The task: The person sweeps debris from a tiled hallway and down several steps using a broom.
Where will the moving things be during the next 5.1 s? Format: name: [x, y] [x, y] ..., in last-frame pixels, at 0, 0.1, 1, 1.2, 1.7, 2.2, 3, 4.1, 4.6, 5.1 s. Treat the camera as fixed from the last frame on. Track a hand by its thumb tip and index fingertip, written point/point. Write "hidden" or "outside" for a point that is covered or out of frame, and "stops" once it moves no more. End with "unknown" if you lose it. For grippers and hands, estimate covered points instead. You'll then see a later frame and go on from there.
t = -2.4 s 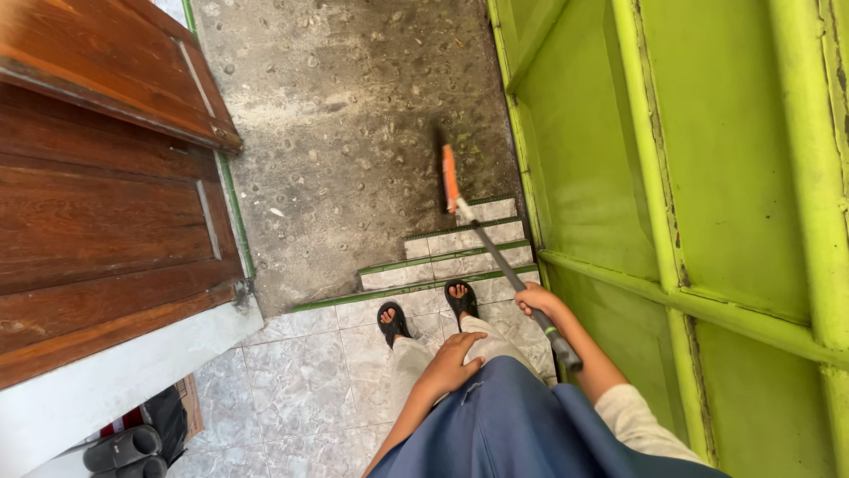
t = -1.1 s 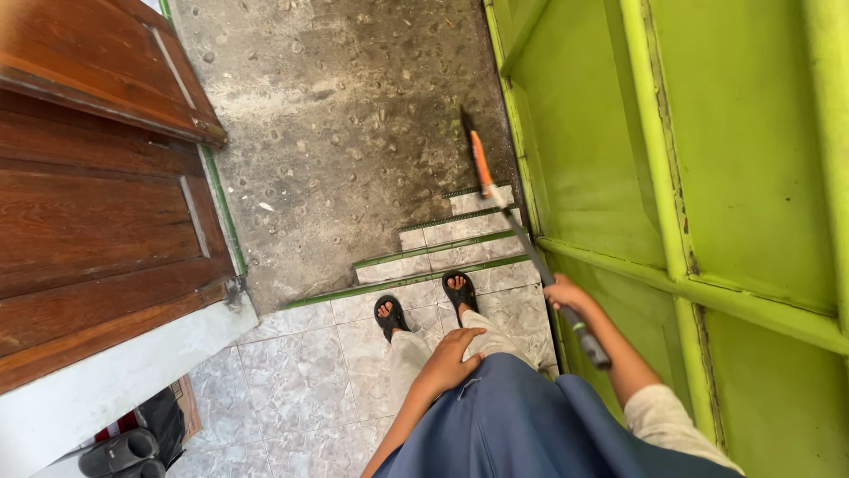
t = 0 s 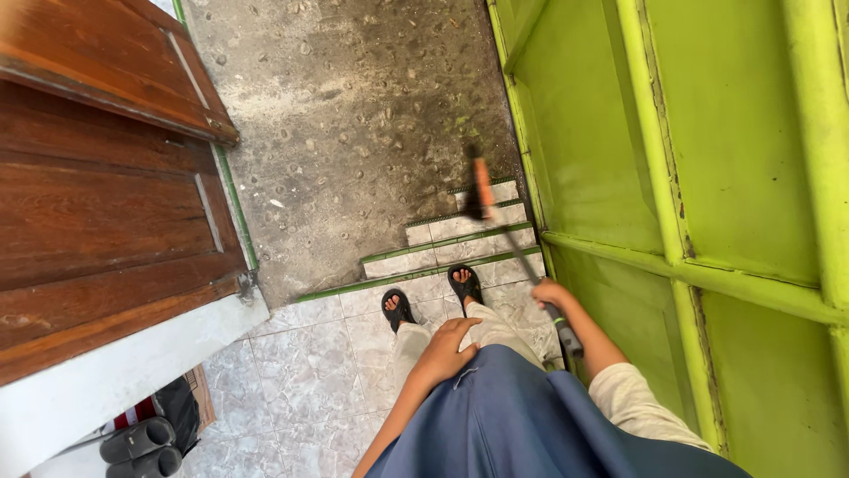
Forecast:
orange broom with black bristles and gray handle: [515, 247] [539, 245] [513, 277] [537, 287] [411, 352] [543, 335] [557, 319] [536, 275] [463, 289] [386, 311]
left hand: [477, 348]/[479, 321] [476, 353]/[478, 326] [448, 401]/[449, 372] [443, 426]/[444, 396] [434, 448]/[436, 417] [445, 470]/[449, 437] [439, 469]/[440, 435] [495, 392]/[494, 360] [492, 369]/[486, 336] [427, 401]/[413, 372]
right hand: [527, 293]/[531, 298] [546, 291]/[547, 299] [513, 320]/[520, 326] [527, 328]/[529, 333] [442, 392]/[446, 394] [541, 384]/[543, 388] [557, 368]/[558, 377] [540, 315]/[545, 319] [513, 342]/[509, 330] [428, 340]/[440, 328]

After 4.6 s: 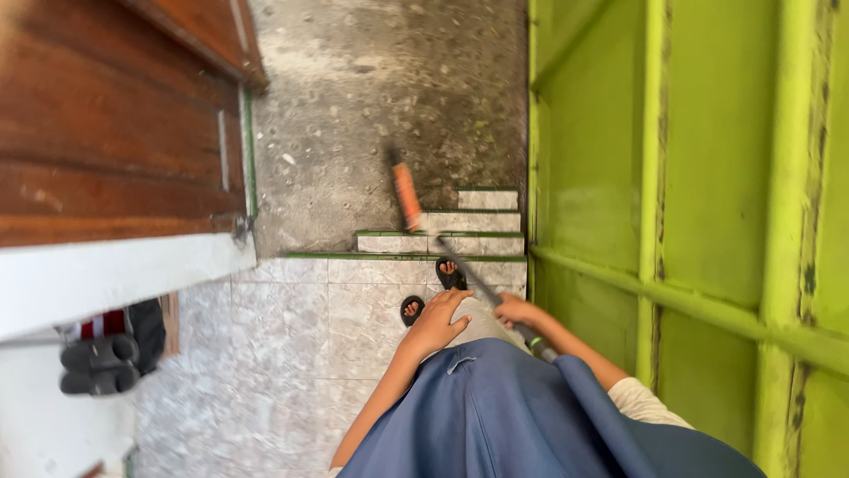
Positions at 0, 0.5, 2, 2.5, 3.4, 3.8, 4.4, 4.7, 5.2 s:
orange broom with black bristles and gray handle: [454, 258] [379, 264] [279, 372] [304, 252] [315, 162] [292, 220] [332, 137] [294, 158] [329, 77]
left hand: [469, 318]/[470, 290] [405, 335]/[399, 308] [277, 456]/[268, 430] [287, 393]/[279, 369] [299, 290]/[291, 270] [309, 262]/[301, 240] [308, 232]/[304, 211] [304, 188]/[299, 166] [280, 110]/[278, 92]
right hand: [488, 313]/[486, 303] [412, 297]/[425, 291] [339, 395]/[341, 389] [341, 275]/[352, 273] [344, 201]/[351, 200] [349, 247]/[349, 244] [361, 180]/[365, 172] [348, 186]/[350, 182] [363, 117]/[364, 113]

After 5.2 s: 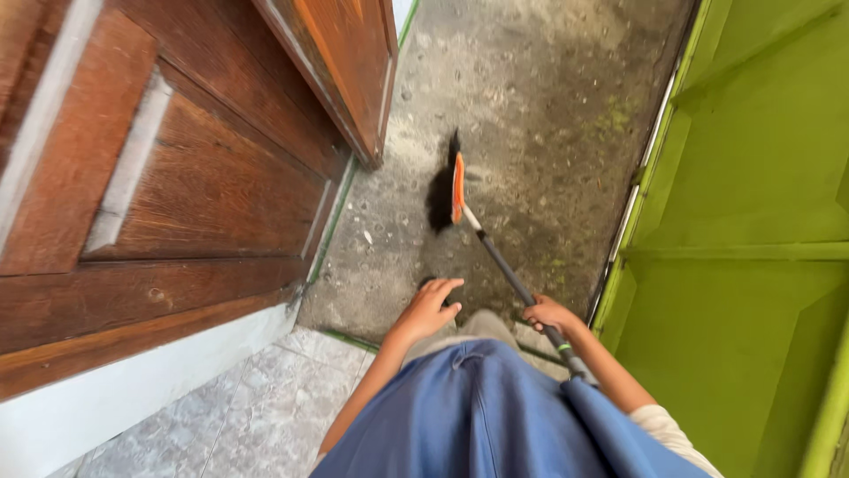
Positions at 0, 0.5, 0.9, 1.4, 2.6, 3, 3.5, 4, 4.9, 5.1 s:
orange broom with black bristles and gray handle: [494, 252] [468, 215] [519, 171] [524, 151] [527, 129] [537, 165] [545, 137] [577, 126] [580, 35] [580, 31]
left hand: [458, 308]/[459, 282] [471, 281]/[472, 255] [491, 233]/[489, 210] [508, 201]/[505, 178] [517, 174]/[514, 155] [524, 171]/[523, 151] [535, 172]/[534, 152] [543, 163]/[544, 143] [558, 49]/[559, 32] [564, 34]/[562, 19]
right hand: [518, 314]/[516, 304] [510, 271]/[509, 265] [549, 239]/[553, 234] [553, 199]/[552, 196] [565, 192]/[564, 190] [565, 211]/[568, 210] [575, 200]/[575, 200] [581, 166]/[582, 169] [597, 79]/[593, 79] [630, 93]/[627, 89]

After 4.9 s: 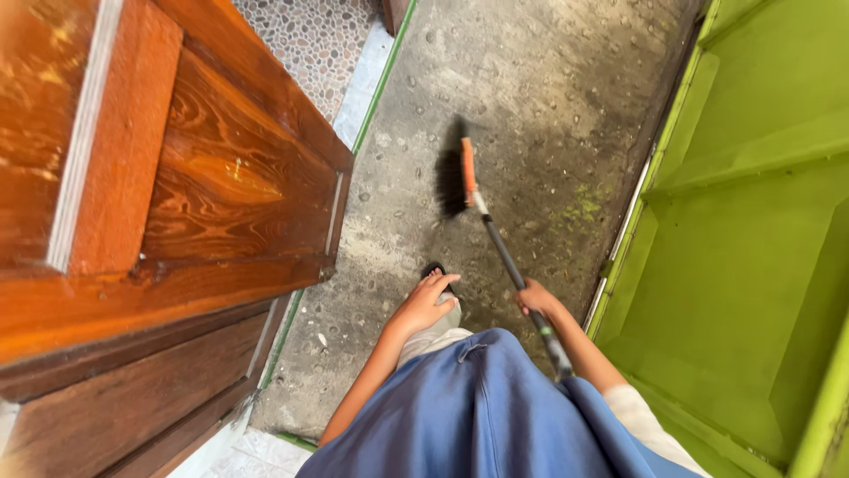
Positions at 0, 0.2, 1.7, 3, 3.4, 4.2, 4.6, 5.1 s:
orange broom with black bristles and gray handle: [497, 240] [494, 244] [524, 187] [539, 140] [486, 193] [494, 153] [512, 107] [473, 75]
left hand: [452, 301]/[457, 276] [459, 284]/[462, 260] [508, 236]/[504, 212] [506, 237]/[501, 214] [515, 234]/[511, 210] [513, 216]/[509, 195] [503, 172]/[500, 152] [499, 81]/[494, 65]
right hand: [510, 293]/[510, 286] [537, 325]/[537, 315] [558, 229]/[553, 226] [560, 202]/[561, 191] [529, 227]/[529, 224] [547, 211]/[544, 204] [540, 148]/[542, 148] [538, 117]/[536, 115]

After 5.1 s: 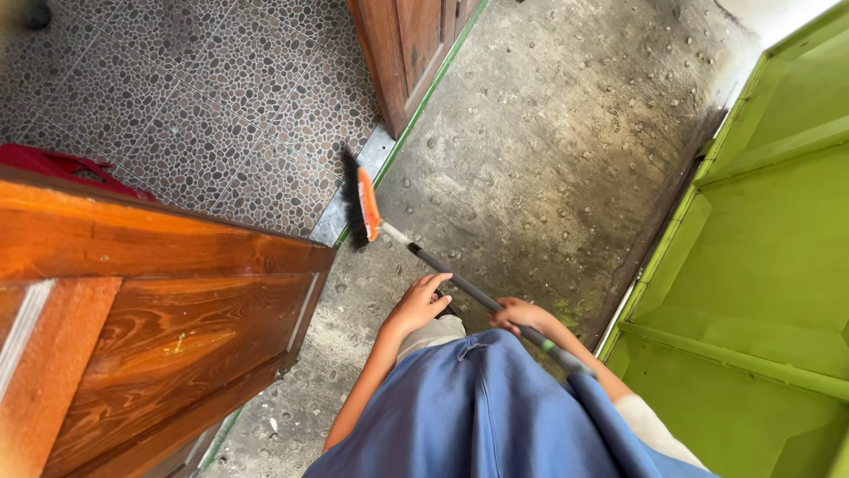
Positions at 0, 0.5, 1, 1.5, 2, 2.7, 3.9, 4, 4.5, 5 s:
orange broom with black bristles and gray handle: [435, 264] [488, 237] [453, 238] [534, 202] [536, 180] [512, 153] [594, 161] [602, 161] [542, 153] [618, 160]
left hand: [448, 301]/[450, 278] [443, 284]/[444, 261] [454, 261]/[451, 237] [484, 231]/[481, 209] [506, 205]/[504, 185] [526, 196]/[525, 173] [552, 184]/[551, 165] [554, 183]/[553, 163] [564, 175]/[564, 156] [558, 177]/[558, 159]
right hand: [490, 322]/[489, 316] [516, 296]/[516, 290] [502, 289]/[499, 283] [574, 265]/[575, 257] [565, 223]/[564, 224] [541, 196]/[535, 200] [600, 193]/[607, 198] [606, 196]/[612, 202] [571, 199]/[568, 198] [617, 195]/[621, 198]

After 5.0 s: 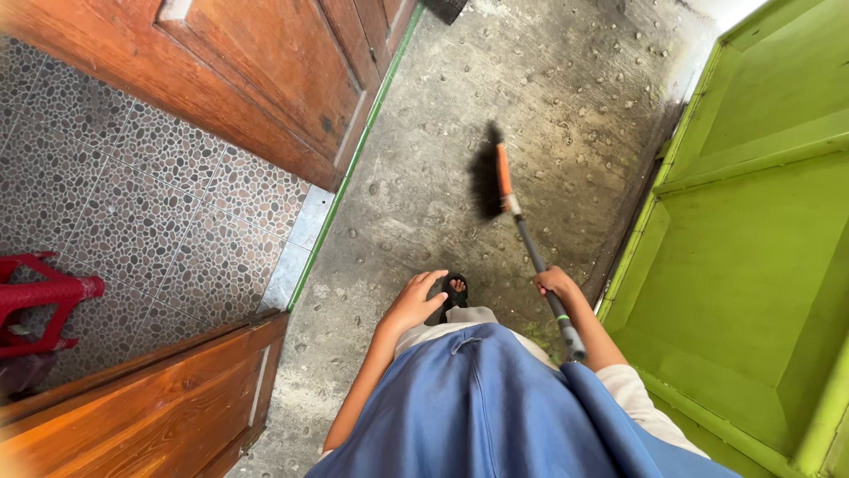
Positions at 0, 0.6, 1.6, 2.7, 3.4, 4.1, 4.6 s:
orange broom with black bristles and gray handle: [527, 239] [448, 229] [474, 162] [528, 115] [509, 80] [502, 61] [594, 22]
left hand: [444, 297]/[445, 272] [454, 289]/[457, 265] [460, 213]/[461, 192] [479, 128]/[482, 110] [475, 119]/[476, 100] [505, 70]/[504, 53] [536, 41]/[532, 27]
right hand: [528, 277]/[533, 281] [472, 275]/[474, 270] [488, 202]/[489, 200] [541, 155]/[547, 164] [523, 117]/[526, 118] [538, 110]/[534, 107] [599, 66]/[603, 65]

